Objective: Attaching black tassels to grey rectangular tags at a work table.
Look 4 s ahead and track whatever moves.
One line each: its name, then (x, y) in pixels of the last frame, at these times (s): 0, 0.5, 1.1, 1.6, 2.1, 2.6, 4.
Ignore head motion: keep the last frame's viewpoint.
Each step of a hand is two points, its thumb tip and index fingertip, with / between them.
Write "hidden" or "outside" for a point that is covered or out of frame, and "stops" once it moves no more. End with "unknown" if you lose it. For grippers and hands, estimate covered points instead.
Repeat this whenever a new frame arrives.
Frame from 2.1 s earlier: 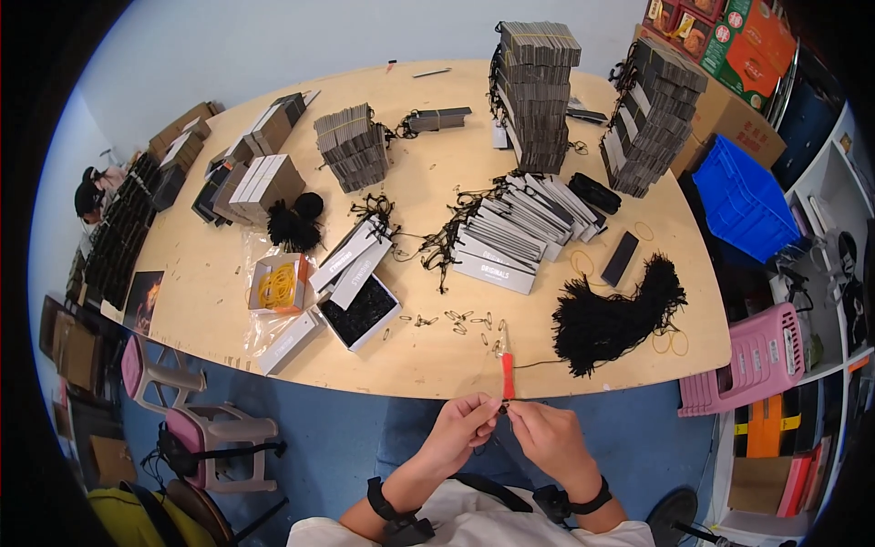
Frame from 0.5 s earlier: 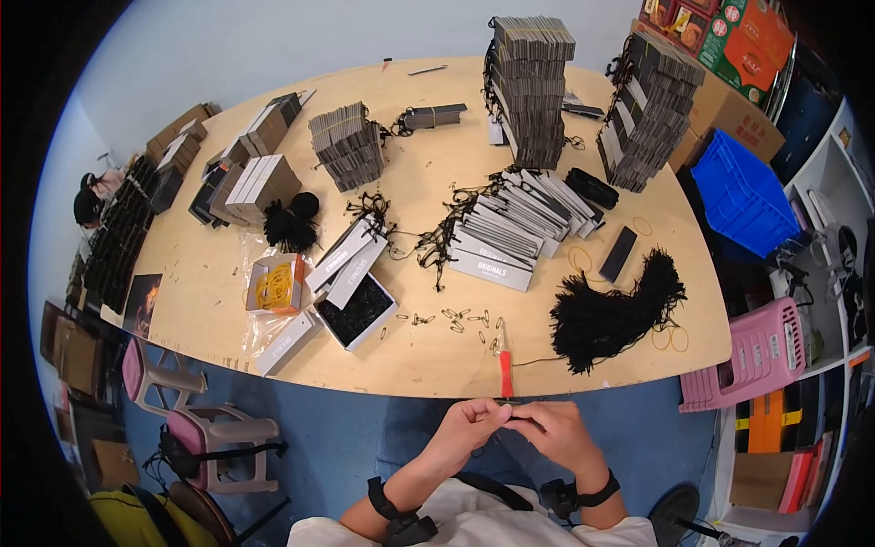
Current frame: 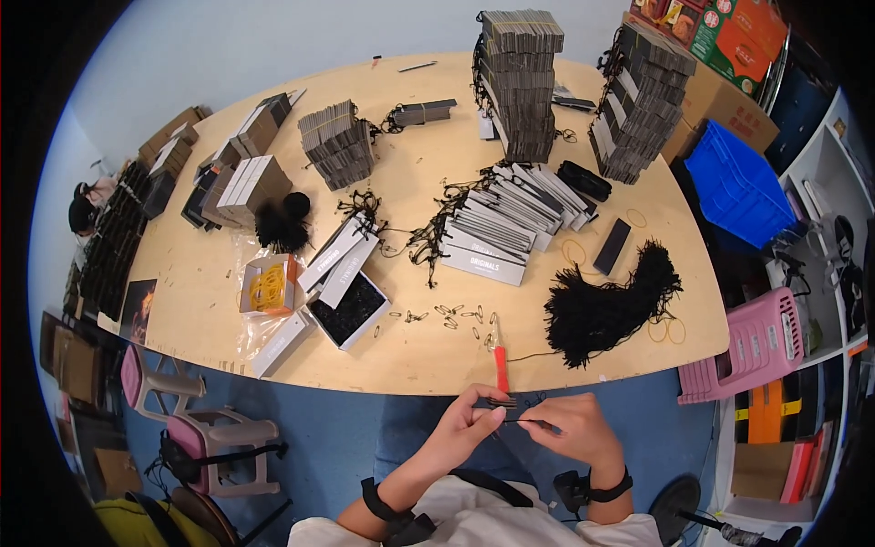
grey rectangular tag: hidden hidden hidden (481, 415) (479, 414) (490, 426) (541, 452)
black tassel string: (517, 421) (521, 415) (540, 404) (540, 409) (535, 409) (532, 415) (509, 452)
left hand: (506, 412)/(507, 400) (496, 419)/(501, 417) (488, 421)/(492, 410) (481, 419)/(501, 406) (480, 421)/(502, 409) (497, 429)/(498, 418) (500, 448)/(503, 447)
right hand: (525, 425)/(527, 420) (541, 417)/(544, 411) (575, 400)/(577, 396) (570, 412)/(571, 407) (559, 411)/(562, 407) (553, 411)/(555, 407) (528, 456)/(523, 450)

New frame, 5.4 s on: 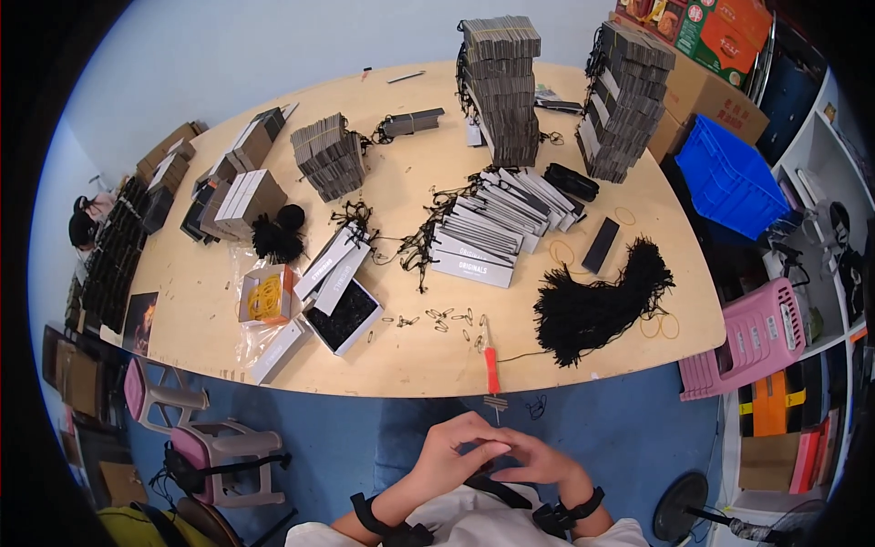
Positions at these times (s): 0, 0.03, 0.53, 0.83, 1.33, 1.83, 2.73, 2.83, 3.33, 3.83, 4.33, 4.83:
grey rectangular tag: (503, 461) (503, 461) (497, 428) (480, 389) (473, 274) stops
black tassel string: hidden hidden (424, 396) (390, 372) (415, 256) (411, 263) hidden hidden hidden hidden hidden hidden
black tassel string: (525, 354) (525, 354) (525, 354) (525, 354) (525, 354) (525, 354) (534, 357) (527, 357) (484, 367) (481, 365) (476, 372) (489, 383)
small safety pin: hidden hidden hidden hidden hidden hidden (464, 342) (464, 344) (469, 356) (471, 360) (465, 374) (448, 370)
left hand: (501, 450)/(507, 437) (498, 448)/(504, 435) (389, 368)/(391, 366) (346, 357)/(347, 355) (386, 380)/(388, 366) (410, 382)/(416, 372) (456, 348)/(460, 340) (455, 350)/(457, 344) (460, 359)/(458, 354) (469, 363)/(460, 357) (473, 373)/(461, 368) (488, 394)/(483, 380)
right hand: (495, 470)/(479, 439) (493, 472)/(476, 442) (505, 447)/(497, 436) (495, 402)/(509, 389) (494, 291)/(496, 275) (515, 313)/(519, 303) (539, 358)/(543, 352) (531, 359)/(535, 354) (489, 373)/(494, 369) (489, 371)/(493, 364) (488, 371)/(489, 367) (487, 385)/(484, 384)

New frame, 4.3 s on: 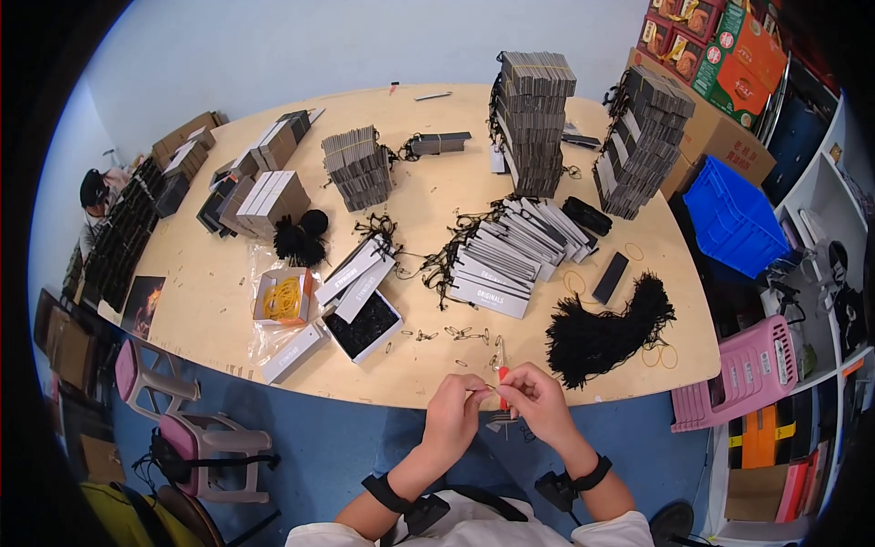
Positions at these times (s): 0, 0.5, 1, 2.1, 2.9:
black tassel string: (489, 388) (503, 399) (523, 387) (510, 421) (495, 415)
small safety pin: (479, 390) (463, 385) (448, 380) hidden hidden
left hand: (485, 390)/(476, 384) (500, 409)/(496, 397) (447, 379)/(443, 378) (477, 416)/(484, 408) (483, 422)/(492, 418)
right hand: (500, 389)/(501, 385) (500, 402)/(496, 400) (619, 392)/(612, 387) (517, 425)/(524, 438) (495, 444)/(489, 438)

